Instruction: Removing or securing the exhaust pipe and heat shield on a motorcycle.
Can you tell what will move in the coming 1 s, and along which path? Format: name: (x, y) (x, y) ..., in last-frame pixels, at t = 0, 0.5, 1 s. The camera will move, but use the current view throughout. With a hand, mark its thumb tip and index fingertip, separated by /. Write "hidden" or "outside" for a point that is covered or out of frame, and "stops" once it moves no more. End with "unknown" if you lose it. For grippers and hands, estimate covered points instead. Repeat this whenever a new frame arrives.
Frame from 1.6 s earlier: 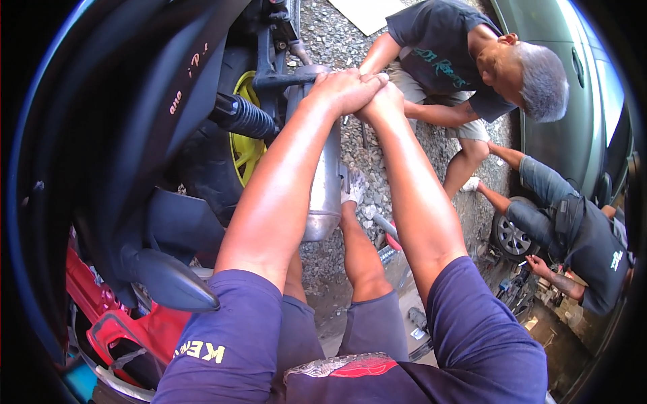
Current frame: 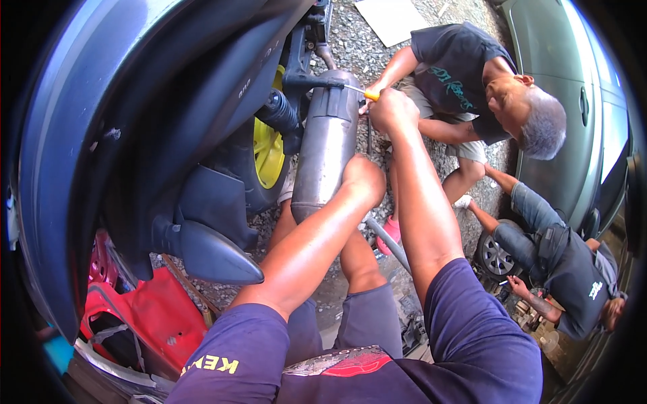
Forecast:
left hand: (370, 191)/(366, 188) (371, 190)/(367, 188) (254, 399)/(245, 394)

